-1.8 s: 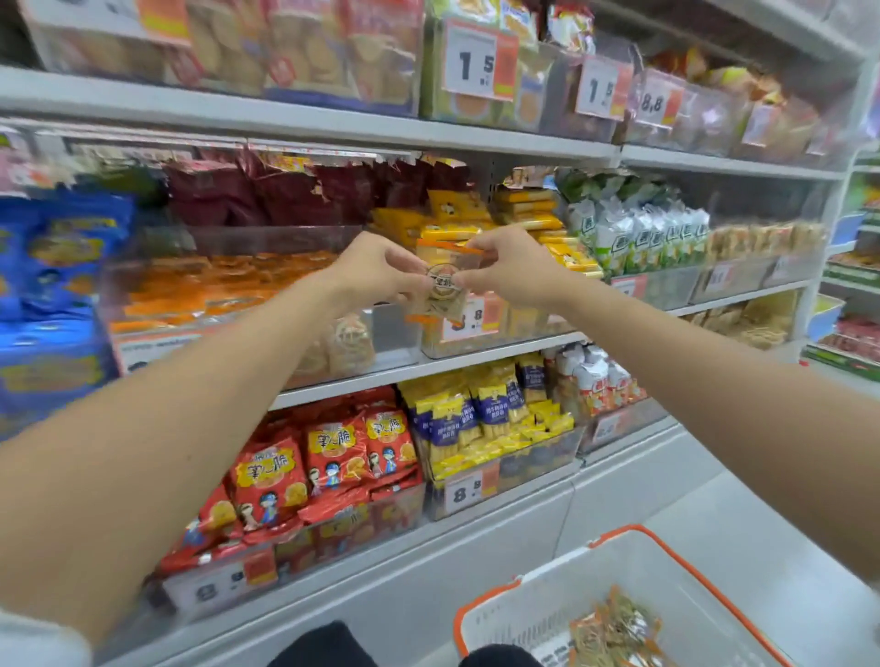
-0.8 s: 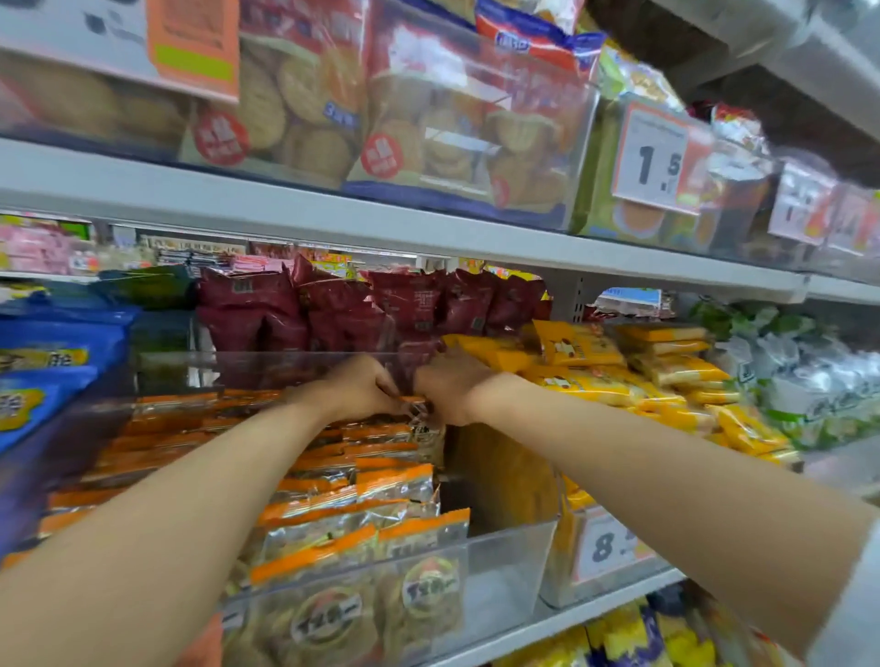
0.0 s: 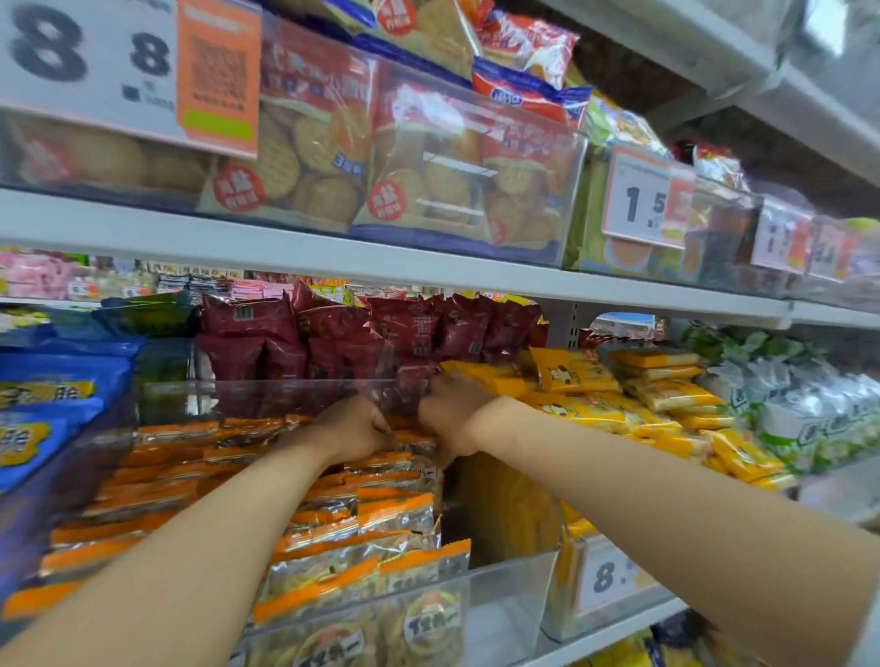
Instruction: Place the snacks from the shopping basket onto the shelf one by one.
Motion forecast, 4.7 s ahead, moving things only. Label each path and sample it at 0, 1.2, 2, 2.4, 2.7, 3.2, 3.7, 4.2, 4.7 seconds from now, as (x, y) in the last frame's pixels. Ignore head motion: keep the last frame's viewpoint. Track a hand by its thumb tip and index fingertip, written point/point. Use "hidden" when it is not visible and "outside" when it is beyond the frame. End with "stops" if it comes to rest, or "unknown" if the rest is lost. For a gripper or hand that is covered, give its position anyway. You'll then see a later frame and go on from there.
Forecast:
gold snack packet with orange edges: (417, 443) (435, 465) (435, 465) hidden hidden hidden hidden hidden hidden
left hand: (398, 442)/(399, 445) (431, 437)/(421, 431) outside outside outside outside outside outside outside
right hand: (434, 455)/(426, 416) (481, 428)/(470, 409) outside outside outside outside outside outside outside

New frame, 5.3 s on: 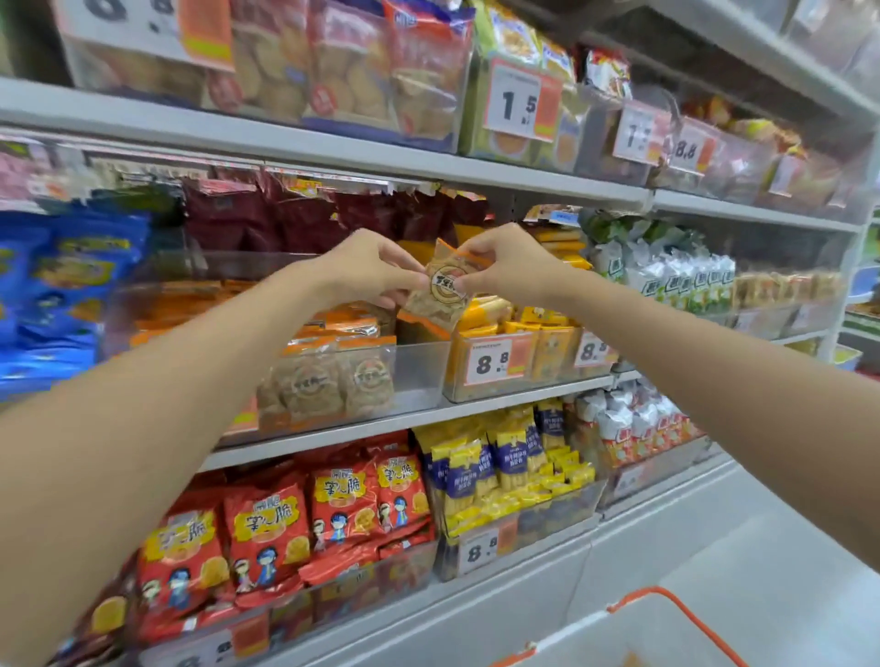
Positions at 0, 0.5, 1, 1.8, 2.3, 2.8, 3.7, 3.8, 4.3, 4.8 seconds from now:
gold snack packet with orange edges: (441, 289) (390, 297) (375, 309) (378, 309) (374, 307) (378, 309) (366, 304) (366, 305) (384, 313) (384, 313)
left hand: (432, 283)/(431, 280) (382, 286)/(377, 286) (368, 306)/(360, 305) (364, 303)/(362, 306) (365, 301)/(361, 305) (365, 303)/(361, 304) (363, 303)/(356, 312) (362, 304)/(357, 312) (373, 287)/(365, 288) (515, 419)/(508, 417)
right hand: (455, 290)/(455, 284) (387, 283)/(386, 271) (383, 321)/(369, 300) (378, 286)/(385, 302) unknown

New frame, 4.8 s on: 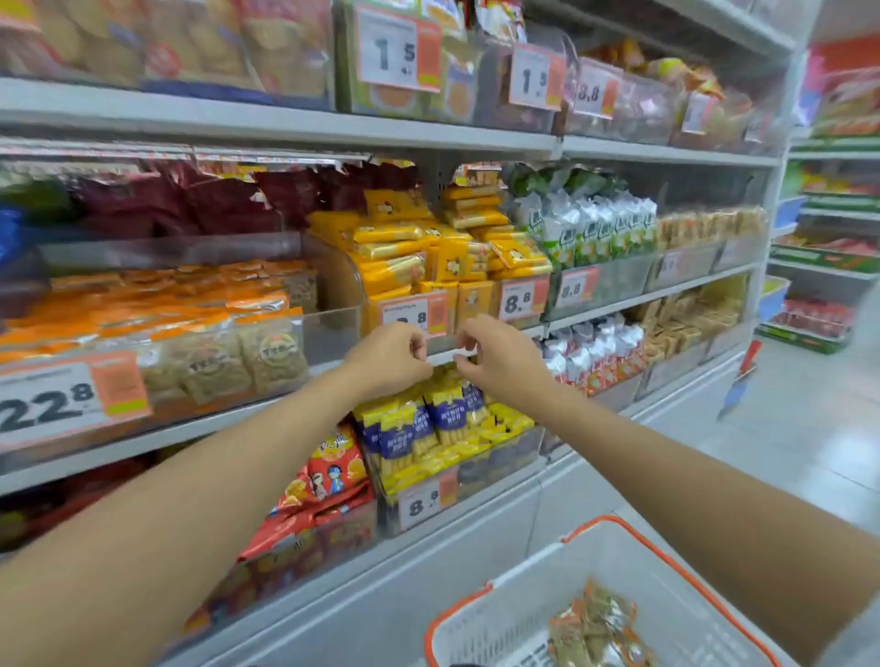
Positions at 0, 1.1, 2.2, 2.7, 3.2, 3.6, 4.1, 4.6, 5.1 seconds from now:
gold snack packet with orange edges: hidden outside (568, 582) (449, 361) (292, 233) (297, 272) (291, 288) stops
left hand: (425, 370)/(416, 369) (526, 646)/(525, 656) (561, 578)/(553, 570) (445, 358)/(431, 341) (288, 238)/(278, 215) (295, 283)/(283, 269) (289, 286)/(286, 284) (283, 278)/(286, 280) (283, 277)/(284, 277)
right hand: (457, 357)/(462, 352) outside (574, 583)/(560, 590) (443, 375)/(455, 348) (291, 234)/(291, 201) (306, 267)/(293, 245) (295, 272)/(285, 255) (309, 271)/(293, 255) (310, 274)/(307, 275)

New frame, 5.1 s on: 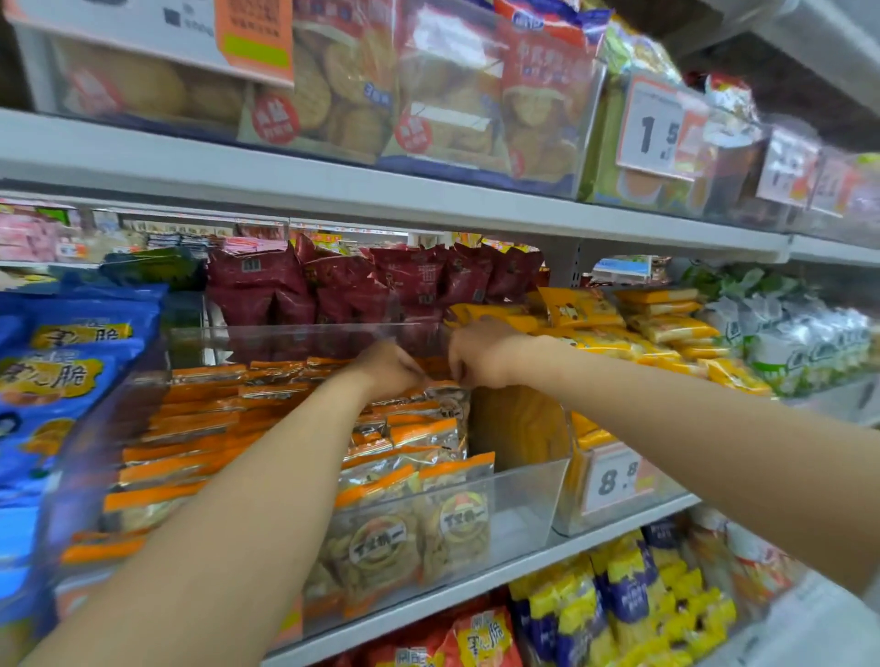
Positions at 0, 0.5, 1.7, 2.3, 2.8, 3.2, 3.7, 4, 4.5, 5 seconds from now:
gold snack packet with orange edges: hidden hidden hidden outside outside outside outside outside (650, 478) (474, 380)
left hand: (430, 383)/(429, 383) (430, 382)/(429, 381) outside outside outside outside outside outside (625, 498)/(616, 469) (459, 371)/(457, 361)
right hand: (463, 383)/(456, 382) (459, 378)/(455, 375) outside outside outside outside outside outside (676, 469)/(715, 480) (473, 365)/(483, 351)

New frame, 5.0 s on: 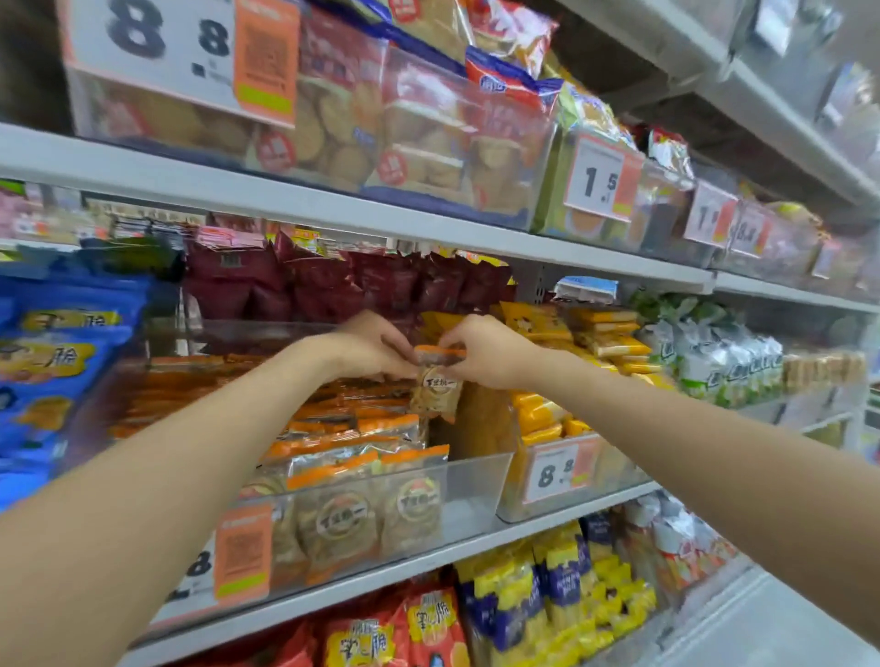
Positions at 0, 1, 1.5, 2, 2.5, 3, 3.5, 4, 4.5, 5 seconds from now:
gold snack packet with orange edges: (437, 384) (410, 396) (408, 390) hidden hidden hidden hidden hidden hidden hidden
gold snack packet with orange edges: outside outside outside outside outside outside outside outside outside (646, 597)
left hand: (425, 376)/(423, 366) (390, 386)/(397, 390) (395, 391)/(392, 389) (467, 391)/(462, 392) outside outside outside outside outside (638, 561)/(640, 567)
right hand: (438, 370)/(448, 358) (420, 421)/(431, 396) (420, 415)/(414, 378) (516, 394)/(519, 385) outside outside outside outside outside (660, 608)/(658, 549)

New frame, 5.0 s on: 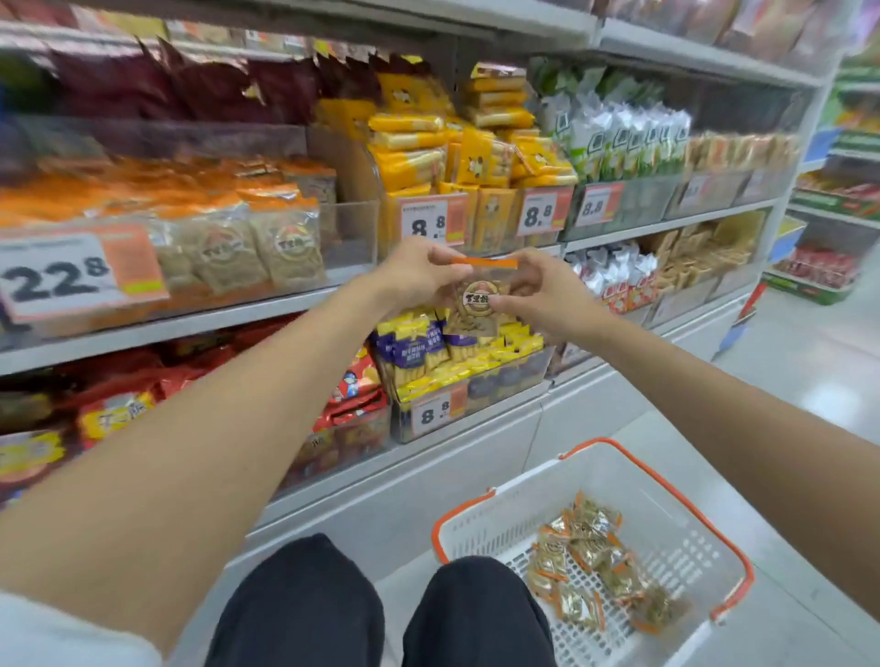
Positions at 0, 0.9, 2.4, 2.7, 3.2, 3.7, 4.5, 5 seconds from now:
gold snack packet with orange edges: (477, 296) (314, 189) (310, 198) (317, 197) hidden hidden hidden hidden
left hand: (470, 270)/(475, 277) (307, 183)/(306, 177) (301, 183)/(303, 183) (306, 173)/(306, 169) (444, 229)/(442, 222) (550, 469)/(550, 465) (519, 520)/(513, 517) (525, 534)/(522, 534)
right hand: (489, 304)/(500, 271) (320, 182)/(322, 162) (327, 195)/(328, 185) (337, 147)/(329, 152) (486, 228)/(487, 218) (579, 485)/(573, 478) (534, 584)/(537, 541) (533, 611)/(534, 605)

